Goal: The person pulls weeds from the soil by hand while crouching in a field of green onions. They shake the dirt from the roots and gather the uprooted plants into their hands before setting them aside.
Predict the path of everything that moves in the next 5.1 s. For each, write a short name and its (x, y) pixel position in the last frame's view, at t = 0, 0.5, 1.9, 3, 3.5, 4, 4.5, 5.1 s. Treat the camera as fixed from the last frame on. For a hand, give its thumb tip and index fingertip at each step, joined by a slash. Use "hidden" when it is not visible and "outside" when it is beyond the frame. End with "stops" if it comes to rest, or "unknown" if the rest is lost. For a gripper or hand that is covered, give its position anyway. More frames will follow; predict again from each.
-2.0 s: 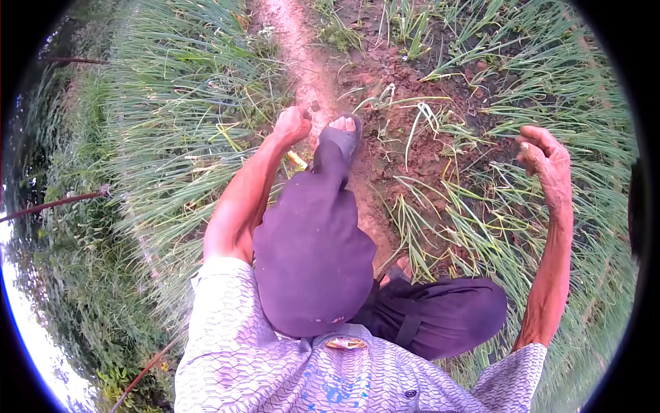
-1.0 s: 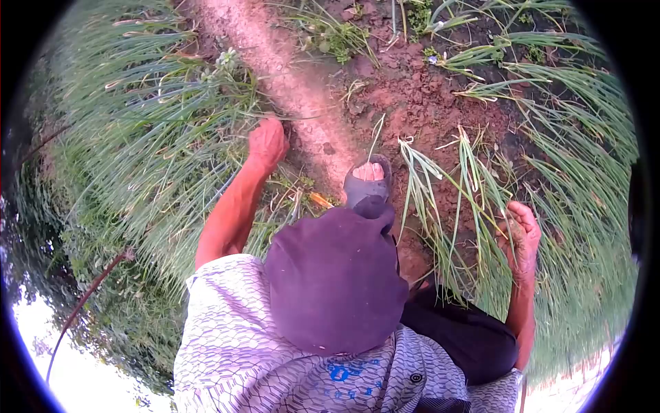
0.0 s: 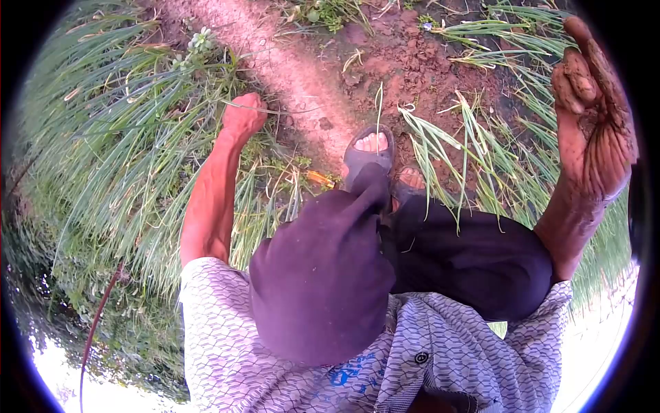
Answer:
bunch of weeds with reddish roots: (229, 91) (209, 95) (488, 83) (473, 54) (463, 47) (456, 54) (461, 60) (457, 61)
pale broadleaf weed: (198, 45) (198, 45) (198, 45) (197, 48) (189, 44) (178, 58) (173, 58) (184, 66)
left hand: (260, 106)/(257, 111) (200, 78)/(206, 85) (238, 82)/(236, 79) (221, 60)/(221, 56) (214, 53)/(212, 49) (209, 57)/(207, 52) (211, 57)/(207, 63) (213, 74)/(207, 68)

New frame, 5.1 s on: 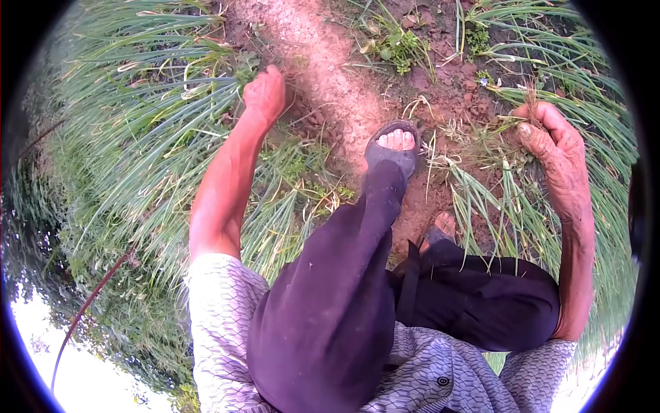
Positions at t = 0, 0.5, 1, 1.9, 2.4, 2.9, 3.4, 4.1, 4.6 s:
bunch of weeds with reddish roots: (521, 134) (517, 137) (514, 141) (511, 141) (342, 54) (187, 115) (255, 101) (293, 149) (291, 141)
pale broadleaf weed: (245, 70) (278, 82) (307, 120) (289, 121) hidden hidden hidden hidden hidden
left hand: (275, 85)/(271, 78) (269, 76)/(264, 77) (302, 116)/(296, 114) (316, 148)/(312, 147) (357, 63)/(340, 64) (193, 90)/(190, 89) (273, 94)/(263, 86) (318, 146)/(303, 129) (314, 138)/(297, 122)
right hand: (523, 132)/(518, 121) (523, 134)/(516, 123) (518, 136)/(511, 123) (519, 139)/(512, 127) (375, 12)/(353, 31) (439, 83)/(442, 71) (438, 57)/(437, 61) (422, 60)/(427, 53) (406, 66)/(409, 39)

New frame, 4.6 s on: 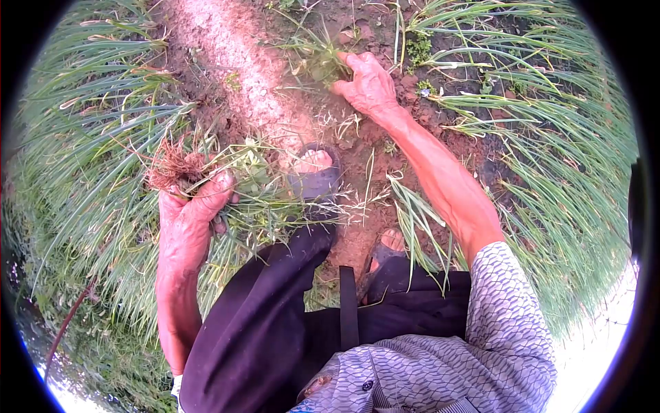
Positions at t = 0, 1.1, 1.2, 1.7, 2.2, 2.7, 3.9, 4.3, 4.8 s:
bunch of weeds with reddish roots: (206, 181) (207, 171) (206, 170) (206, 169) (207, 166) (205, 166) (207, 164) (204, 164) (201, 166)
grassy weed clump with round leaves: (325, 62) (330, 56) (328, 55) (378, 48) (369, 40) (361, 34) (319, 48) (333, 37) (316, 42)
left hand: (227, 177)/(214, 159) (227, 167)/(216, 154) (226, 167)/(217, 155) (226, 165)/(217, 152) (227, 164)/(217, 153) (224, 164)/(215, 154) stops
right hand: (337, 85)/(342, 56) (352, 65)/(349, 50) (352, 65)/(349, 55) (378, 60)/(378, 54) (371, 48)/(374, 48) (366, 40)/(361, 41) (334, 38)/(330, 44) (334, 49)/(329, 42) (324, 47)/(315, 42)

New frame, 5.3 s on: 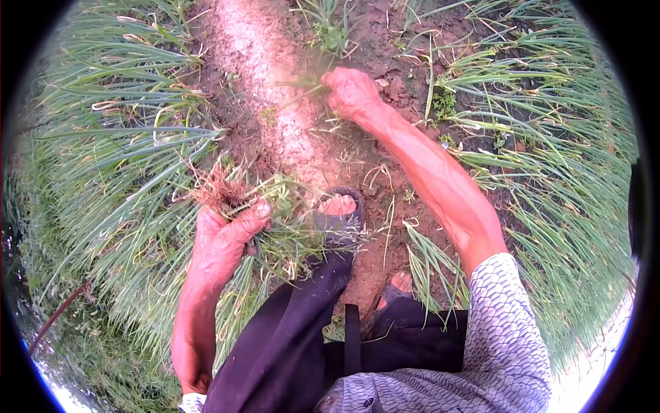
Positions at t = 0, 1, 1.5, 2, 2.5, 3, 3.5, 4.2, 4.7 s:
bunch of weeds with reddish roots: (247, 201) (237, 229) (251, 213) (252, 211) (252, 212) (254, 215) (264, 216) (274, 212) (280, 212)
grassy weed clump with round leaves: (311, 85) (313, 71) (422, 91) (331, 115) (401, 61) (333, 81) (284, 138) (385, 93) (388, 103)
left hand: (268, 208)/(256, 194) (248, 221)/(248, 215) (269, 215)/(263, 196) (270, 215)/(266, 200) (270, 218)/(267, 202) (272, 219)/(267, 205) (285, 221)/(279, 202) (295, 218)/(289, 200) (300, 214)/(293, 205)
right hand: (330, 92)/(326, 86) (340, 80)/(340, 73) (399, 105)/(402, 107) (354, 121)/(346, 114) (383, 77)/(387, 75) (354, 85)/(352, 80) (315, 134)/(311, 128) (376, 119)/(378, 111) (392, 126)/(393, 123)

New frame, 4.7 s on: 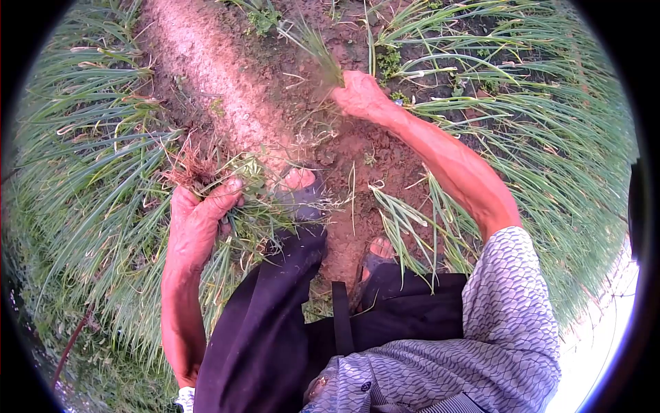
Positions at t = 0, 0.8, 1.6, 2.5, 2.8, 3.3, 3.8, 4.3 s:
bunch of weeds with reddish roots: (220, 182) (247, 180) (240, 180) (247, 177) (237, 183) (242, 178) (250, 172) (241, 169)
grassy weed clump with round leaves: (328, 70) (373, 84) (376, 49) (369, 51) (372, 49) (387, 45) (382, 37) (380, 35)
left hand: (237, 180)/(233, 175) (268, 180)/(262, 175) (260, 179)/(255, 175) (262, 173)/(261, 166) (251, 181)/(257, 166) (263, 178)/(260, 165) (274, 170)/(268, 159) (262, 169)/(254, 162)
right hand: (335, 91)/(337, 89) (394, 101)/(396, 101) (389, 70)/(391, 70) (387, 67)/(390, 67) (389, 60)/(394, 62) (406, 59)/(411, 64) (397, 52)/(394, 34) (397, 45)/(396, 37)

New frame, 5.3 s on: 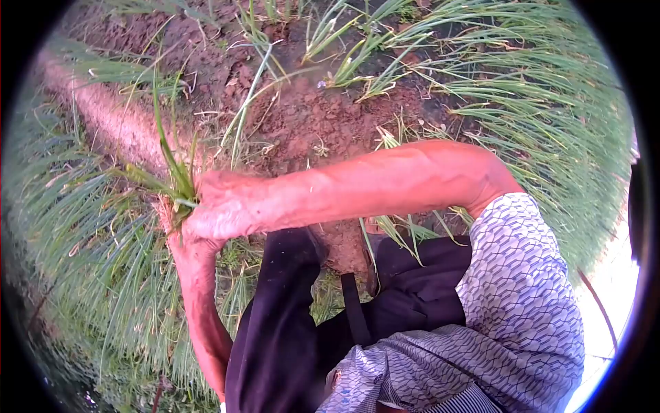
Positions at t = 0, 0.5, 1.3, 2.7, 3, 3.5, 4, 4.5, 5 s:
bunch of weeds with reddish roots: (186, 212) (159, 225) (137, 259) (125, 282) (127, 279) (128, 275) (130, 276) (130, 281) (135, 280)
left hand: (215, 223)/(204, 204) (144, 233)/(145, 221) (118, 269)/(116, 239) (108, 291)/(99, 260) (112, 291)/(103, 260) (114, 284)/(106, 253) (116, 291)/(107, 252) (111, 294)/(101, 260) (117, 289)/(111, 258)
right hand: (201, 238)/(204, 223) (348, 136)/(343, 142) (331, 79)/(331, 75) (381, 46)/(383, 46) (381, 47)/(382, 46) (362, 34)/(374, 34) (428, 57)/(425, 55) (409, 16)/(411, 15) (411, 19)/(415, 18)

